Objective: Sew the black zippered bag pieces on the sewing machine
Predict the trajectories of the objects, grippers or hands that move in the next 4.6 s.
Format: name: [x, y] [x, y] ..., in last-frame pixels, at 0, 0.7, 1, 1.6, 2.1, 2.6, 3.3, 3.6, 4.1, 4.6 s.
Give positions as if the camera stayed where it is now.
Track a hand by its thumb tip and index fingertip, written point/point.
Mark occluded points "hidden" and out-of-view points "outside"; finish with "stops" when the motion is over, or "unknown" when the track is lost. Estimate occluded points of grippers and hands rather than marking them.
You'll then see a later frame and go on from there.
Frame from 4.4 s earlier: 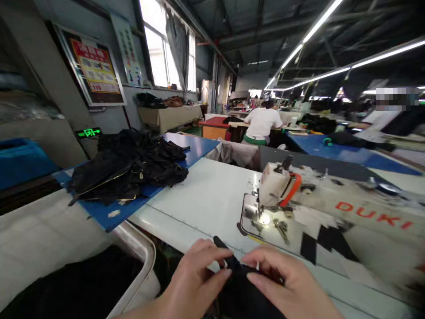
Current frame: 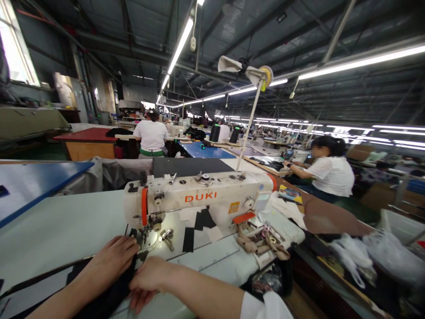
black zippered bag piece with white label: [90, 288] [67, 307] [70, 305] [79, 292] [90, 277] [91, 275] [94, 273] [95, 272] [89, 275] [89, 275]
left hand: [130, 256]/[137, 257] [132, 252]/[130, 241] [132, 251]/[126, 252] [133, 243]/[131, 243] [139, 237]/[140, 231] [140, 236]/[142, 229] [117, 244]/[117, 236] [91, 259]/[89, 255] [133, 240]/[125, 238] [126, 240]/[127, 242]
right hand: [116, 285]/[117, 292] [133, 283]/[124, 281] [136, 279]/[127, 278] [139, 269]/[134, 271] [144, 257]/[142, 261] [145, 257]/[142, 260] [146, 260]/[141, 266] [145, 261]/[141, 269] stops

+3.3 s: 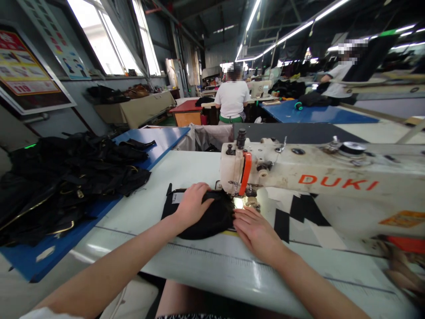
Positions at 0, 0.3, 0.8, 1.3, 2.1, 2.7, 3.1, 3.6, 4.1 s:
left hand: [211, 199]/[211, 192] [195, 203]/[194, 199] [223, 201]/[216, 196] [217, 197]/[218, 200] [226, 211]/[230, 210] [231, 211]/[229, 212] [231, 210]/[229, 212] [231, 211]/[231, 212] [226, 216]/[233, 212]
right hand: [236, 225]/[231, 228] [236, 226]/[232, 230] [236, 229]/[232, 232] [237, 229]/[231, 231] [237, 232]/[228, 229] stops

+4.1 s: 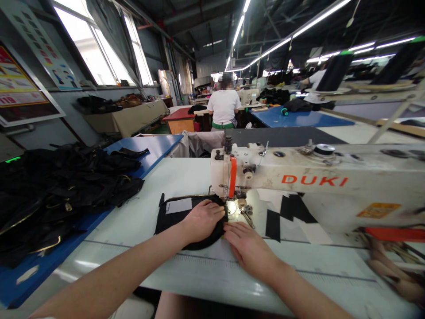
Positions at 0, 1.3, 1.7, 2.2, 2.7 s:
black zippered bag piece with white label: [190, 222] [191, 220] [191, 218] [190, 218] [191, 211]
right hand: [232, 243]/[221, 239] [232, 219]/[227, 216] [233, 221]/[227, 220] [232, 225]/[226, 224] [232, 219]/[228, 220]

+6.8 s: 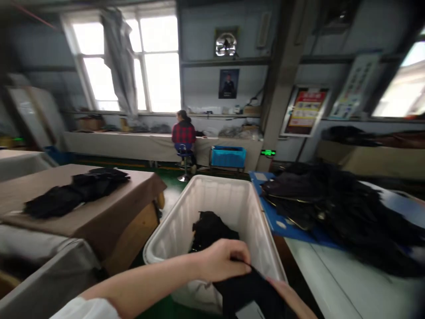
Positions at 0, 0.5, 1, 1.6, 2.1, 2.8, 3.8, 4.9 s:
black zippered bag piece with white label: [251, 297] [294, 307] outside hidden hidden hidden outside outside
left hand: [254, 275]/[251, 273] [297, 274]/[289, 271] outside unknown

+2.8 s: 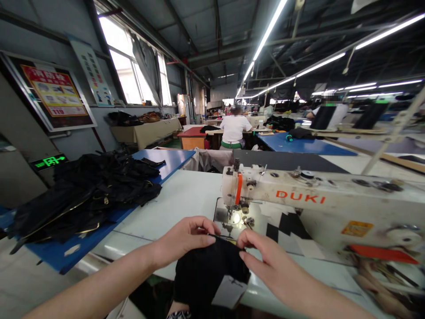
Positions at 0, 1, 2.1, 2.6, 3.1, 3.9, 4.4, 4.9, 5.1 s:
black zippered bag piece with white label: [210, 276] [186, 224] [196, 231] [197, 229] [203, 217] [204, 215] [201, 214] stops
left hand: [216, 241]/[212, 238] [211, 213]/[212, 215] [224, 222]/[225, 222] [223, 219]/[225, 219] unknown
right hand: [243, 253]/[243, 255] [211, 238]/[213, 237] [230, 241]/[228, 239] [235, 246]/[224, 240] [234, 233]/[228, 229] stops

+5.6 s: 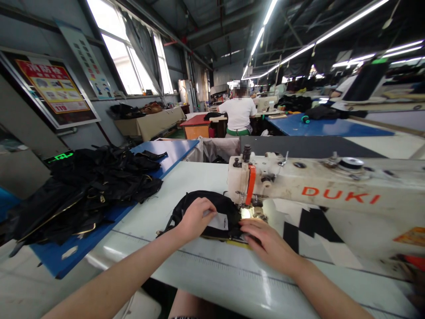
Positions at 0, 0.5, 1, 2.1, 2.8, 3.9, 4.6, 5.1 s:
left hand: [215, 212]/[215, 214] [245, 228]/[241, 216] [243, 228]/[250, 231] [230, 224]/[240, 226] [230, 217]/[239, 219] [238, 223]/[242, 224] [238, 225]/[243, 224] [231, 229]/[243, 224]
right hand: [248, 237]/[239, 233] [250, 240]/[239, 235] [250, 240]/[242, 238] stops

